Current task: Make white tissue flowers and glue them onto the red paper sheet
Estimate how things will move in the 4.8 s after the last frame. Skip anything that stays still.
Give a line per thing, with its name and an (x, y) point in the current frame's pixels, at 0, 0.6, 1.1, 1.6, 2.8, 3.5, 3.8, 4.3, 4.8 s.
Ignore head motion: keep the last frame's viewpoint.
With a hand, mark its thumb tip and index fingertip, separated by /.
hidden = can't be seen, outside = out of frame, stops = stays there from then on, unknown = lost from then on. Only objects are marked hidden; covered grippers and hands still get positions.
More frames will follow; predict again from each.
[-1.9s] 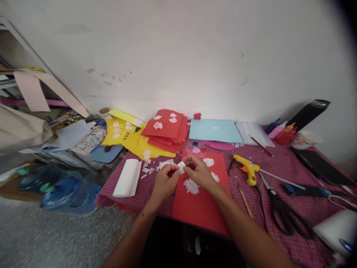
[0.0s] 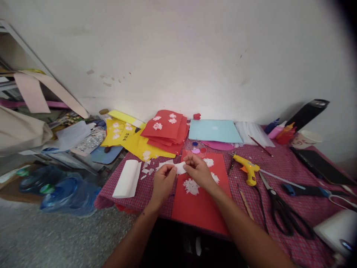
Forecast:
small folded white tissue piece: (181, 168) (185, 163) (185, 162) (185, 162) (184, 165) stops
left hand: (176, 168)/(177, 170) (165, 165)/(165, 166) (161, 166)/(162, 165) (163, 167)/(163, 168) (180, 169)/(183, 167) (183, 171)/(183, 168) (181, 170)/(182, 168) stops
right hand: (184, 166)/(185, 162) (188, 161)/(190, 158) (188, 160)/(191, 159) (188, 161)/(190, 159) (183, 164)/(185, 163) (182, 166)/(184, 165) stops

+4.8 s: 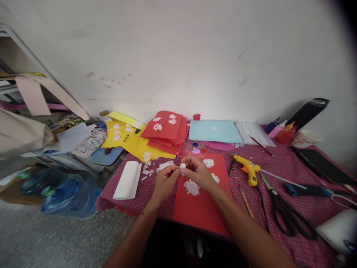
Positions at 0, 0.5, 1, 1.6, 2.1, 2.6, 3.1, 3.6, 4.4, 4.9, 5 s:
left hand: (180, 170)/(182, 170) (180, 171)/(181, 168) (176, 168)/(176, 171) (178, 170)/(177, 171) (180, 172)/(180, 174) (176, 170)/(178, 173) (157, 163)/(158, 164) (170, 174)/(171, 168) (179, 170)/(181, 171) (166, 165)/(166, 166) (161, 164)/(161, 165)

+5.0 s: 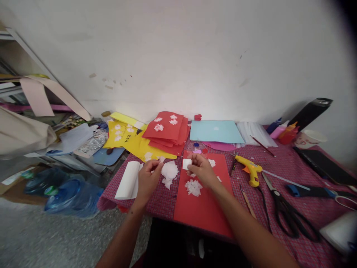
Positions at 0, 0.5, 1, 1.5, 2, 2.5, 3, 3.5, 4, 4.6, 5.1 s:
left hand: (162, 164)/(162, 165) (168, 174)/(169, 168) (180, 173)/(185, 171) (181, 171)/(182, 169) (180, 172)/(181, 170) (180, 172)/(182, 169) (184, 174)/(183, 169) (182, 173)/(183, 169) (183, 174)/(183, 170) (175, 169)/(175, 168) (167, 166)/(168, 168)

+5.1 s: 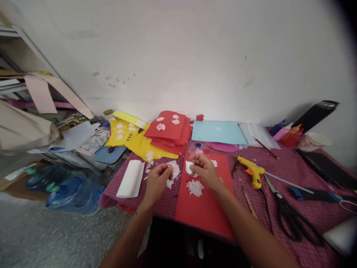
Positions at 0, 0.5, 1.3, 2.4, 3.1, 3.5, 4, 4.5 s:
left hand: (169, 166)/(170, 167) (152, 163)/(153, 156) (189, 172)/(189, 169) (184, 171)/(185, 167) (183, 169)/(184, 168) stops

